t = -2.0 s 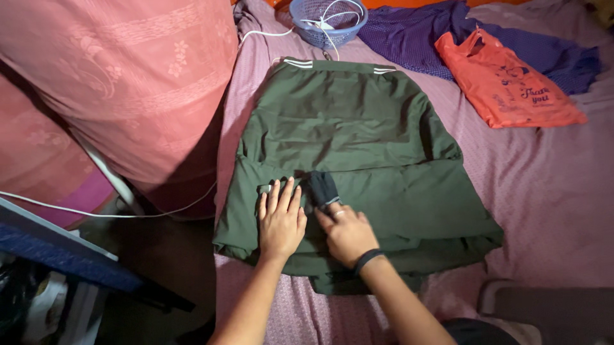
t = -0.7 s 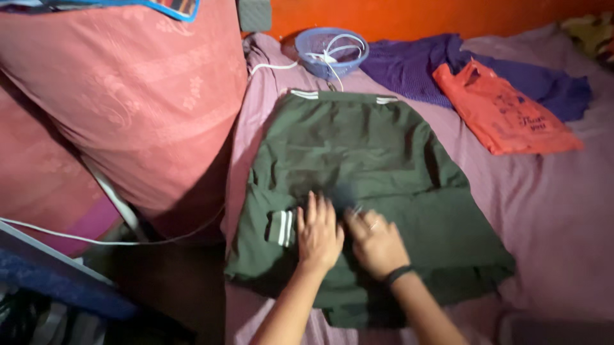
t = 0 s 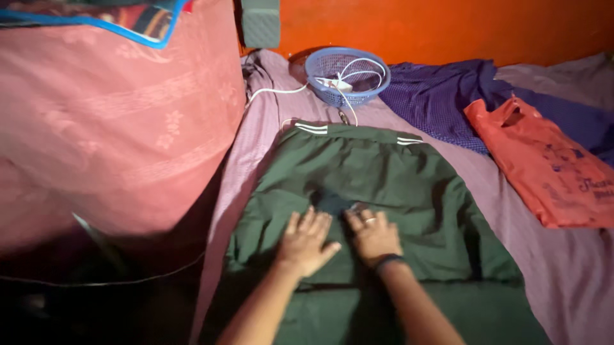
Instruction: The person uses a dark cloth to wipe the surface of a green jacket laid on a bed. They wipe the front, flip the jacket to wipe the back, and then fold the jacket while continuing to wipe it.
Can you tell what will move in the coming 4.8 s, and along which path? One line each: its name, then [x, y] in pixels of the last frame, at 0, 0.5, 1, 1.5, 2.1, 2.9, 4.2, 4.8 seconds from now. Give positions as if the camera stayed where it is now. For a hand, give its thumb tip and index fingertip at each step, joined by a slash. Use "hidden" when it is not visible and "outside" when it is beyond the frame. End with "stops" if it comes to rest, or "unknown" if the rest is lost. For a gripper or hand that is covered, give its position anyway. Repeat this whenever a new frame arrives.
dark wiping cloth: [335, 204] [361, 157] [418, 141] [338, 182] [342, 234] [462, 293] [495, 289] [422, 320]
left hand: [334, 245]/[326, 218] [339, 175]/[335, 152] [315, 163]/[308, 138] [346, 203]/[336, 179] [348, 284]/[335, 258] [317, 320]/[308, 284] [315, 328]/[305, 295] [316, 329]/[307, 295]
right hand: [358, 238]/[351, 210] [362, 180]/[365, 158] [428, 170]/[425, 149] [365, 205]/[354, 187] [374, 287]/[367, 257] [478, 335]/[466, 314] [477, 328]/[475, 309] [424, 332]/[422, 302]

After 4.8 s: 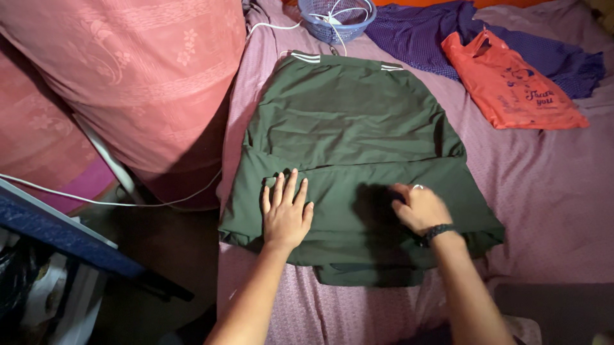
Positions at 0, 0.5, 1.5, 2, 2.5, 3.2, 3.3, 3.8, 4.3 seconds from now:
dark wiping cloth: [391, 196] [314, 183] [422, 187] [393, 191] [351, 191] [401, 199] [449, 202] [399, 193] [337, 200]
right hand: [392, 202]/[393, 186] [320, 204]/[321, 180] [415, 200]/[426, 189] [383, 204]/[390, 196] [360, 206]/[351, 192] [403, 210]/[405, 198] [452, 209]/[453, 200] [405, 205]/[401, 198] [347, 216]/[339, 206]

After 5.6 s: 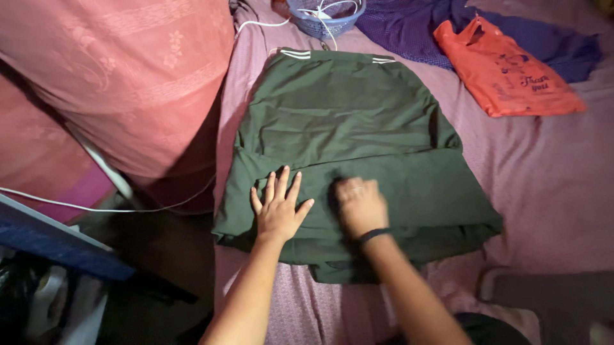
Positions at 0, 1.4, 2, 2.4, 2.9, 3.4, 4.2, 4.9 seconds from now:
dark wiping cloth: [338, 187] [297, 186] [350, 190] [452, 188] [335, 184] [321, 182] [314, 209] [343, 198]
right hand: [347, 203]/[344, 190] [306, 200]/[306, 190] [352, 202]/[354, 191] [447, 202]/[455, 192] [341, 196]/[338, 187] [322, 205]/[320, 190] [326, 222]/[311, 210] [353, 213]/[344, 196]

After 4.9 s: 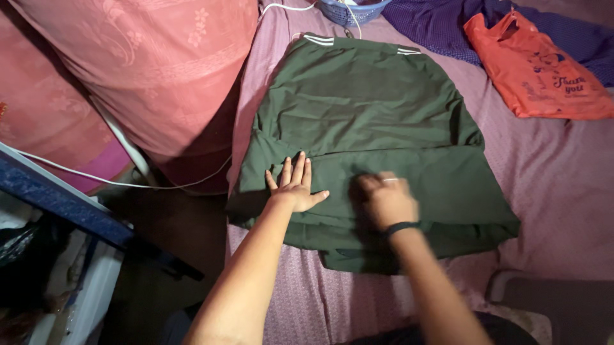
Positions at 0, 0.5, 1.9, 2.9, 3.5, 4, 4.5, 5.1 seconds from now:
dark wiping cloth: [363, 184] [334, 187] [351, 175] [380, 179] [386, 174] [455, 184] [442, 177] [418, 173]
left hand: [325, 196]/[306, 160] [327, 196]/[310, 161] [325, 197]/[307, 161] [327, 194]/[307, 160] [326, 195]/[308, 159] [330, 195]/[309, 160] [331, 196]/[310, 161] [308, 177]/[293, 155]
right hand: [372, 201]/[364, 183] [347, 204]/[336, 190] [362, 197]/[357, 192] [368, 199]/[376, 192] [377, 192]/[389, 182] [432, 187]/[457, 175] [429, 181]/[443, 183] [409, 189]/[411, 182]

